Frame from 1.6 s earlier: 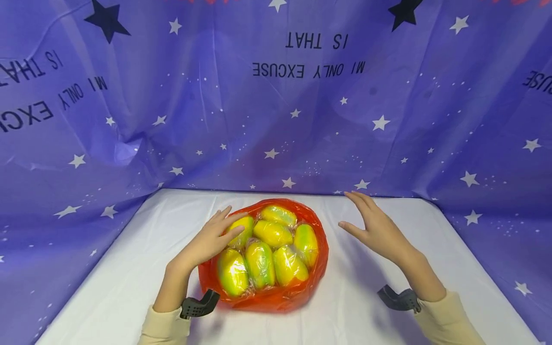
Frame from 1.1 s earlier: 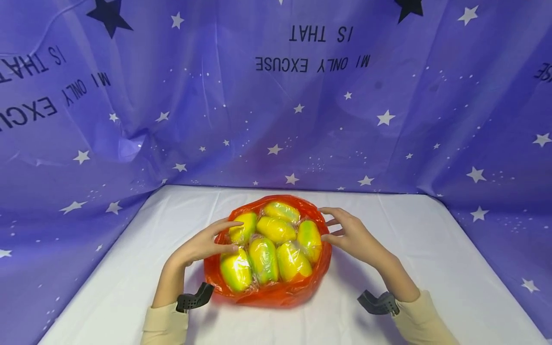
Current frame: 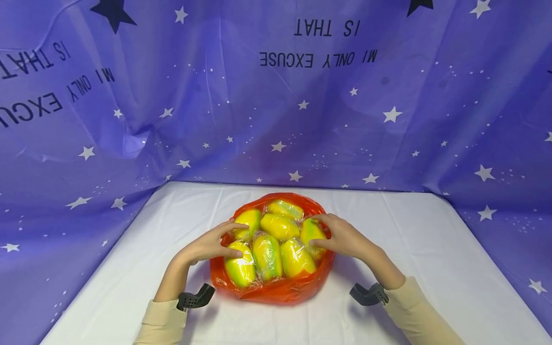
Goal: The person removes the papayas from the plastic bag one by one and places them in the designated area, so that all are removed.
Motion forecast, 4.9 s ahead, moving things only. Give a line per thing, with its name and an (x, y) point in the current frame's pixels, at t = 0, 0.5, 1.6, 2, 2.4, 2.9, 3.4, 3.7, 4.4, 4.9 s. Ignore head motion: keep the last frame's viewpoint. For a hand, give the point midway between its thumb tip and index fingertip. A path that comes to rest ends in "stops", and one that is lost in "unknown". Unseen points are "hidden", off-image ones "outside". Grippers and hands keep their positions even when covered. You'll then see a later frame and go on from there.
plastic-wrapped yellow papaya: (313, 238) (313, 237) (317, 230) (320, 227) (325, 222) (335, 217) (351, 209) (359, 210) (360, 220) (359, 224)
right hand: (310, 232) (308, 234) (317, 224) (323, 219) (331, 213) (343, 208) (359, 201) (366, 202) (368, 213) (369, 217)

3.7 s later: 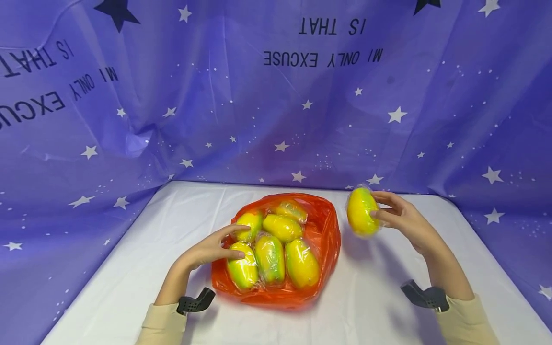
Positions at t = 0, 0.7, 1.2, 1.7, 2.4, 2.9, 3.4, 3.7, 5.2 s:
plastic-wrapped yellow papaya: (363, 212) (364, 222) (362, 226) (362, 226) (360, 226) (370, 225) stops
right hand: (370, 203) (373, 214) (373, 219) (374, 218) (374, 217) (379, 216) (377, 214) (367, 216) (312, 250)

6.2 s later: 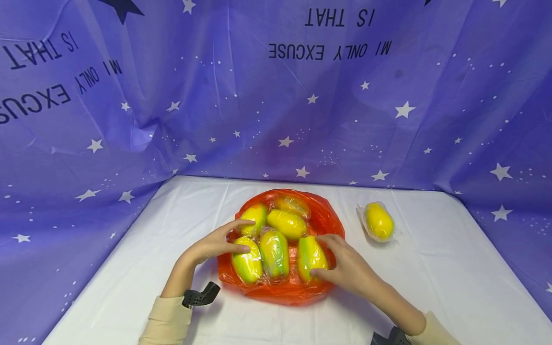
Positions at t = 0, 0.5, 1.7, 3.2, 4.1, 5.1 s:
plastic-wrapped yellow-green papaya: (312, 259) (313, 260) (315, 255) (335, 236) (368, 213) (394, 205)
right hand: (312, 256) (309, 260) (315, 254) (342, 234) (376, 210) (403, 202)

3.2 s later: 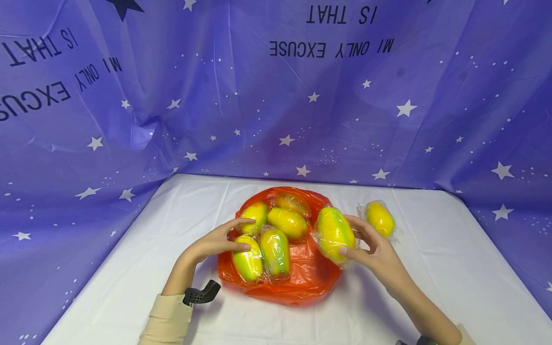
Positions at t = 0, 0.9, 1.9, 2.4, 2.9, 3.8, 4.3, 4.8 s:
plastic-wrapped yellow-green papaya: (336, 235) (369, 211) (394, 204) (406, 206) (410, 211) (411, 219) (410, 224) (408, 224)
right hand: (343, 233) (377, 208) (404, 201) (415, 203) (420, 207) (424, 214) (420, 220) (418, 219)

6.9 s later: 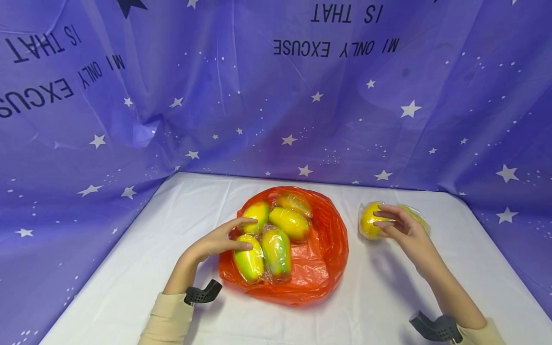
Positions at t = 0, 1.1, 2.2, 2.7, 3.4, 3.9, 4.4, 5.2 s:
plastic-wrapped greenish papaya: (276, 253) (276, 253) (276, 253) (277, 252) (277, 252) (282, 251) (294, 248) (322, 236)
right hand: (378, 218) (310, 237) (285, 246) (280, 245) (277, 245) (283, 245) (296, 241) (326, 228)

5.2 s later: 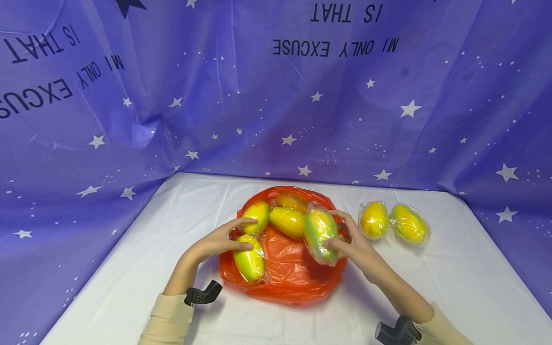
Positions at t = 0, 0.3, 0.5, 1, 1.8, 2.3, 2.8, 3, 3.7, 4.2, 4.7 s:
plastic-wrapped greenish papaya: (322, 236) (333, 232) (341, 232) (356, 233) (365, 252) (363, 256) (363, 257) (363, 257) (362, 254) stops
right hand: (326, 228) (340, 226) (347, 225) (364, 227) (371, 246) (368, 251) (367, 251) (367, 251) (368, 248) stops

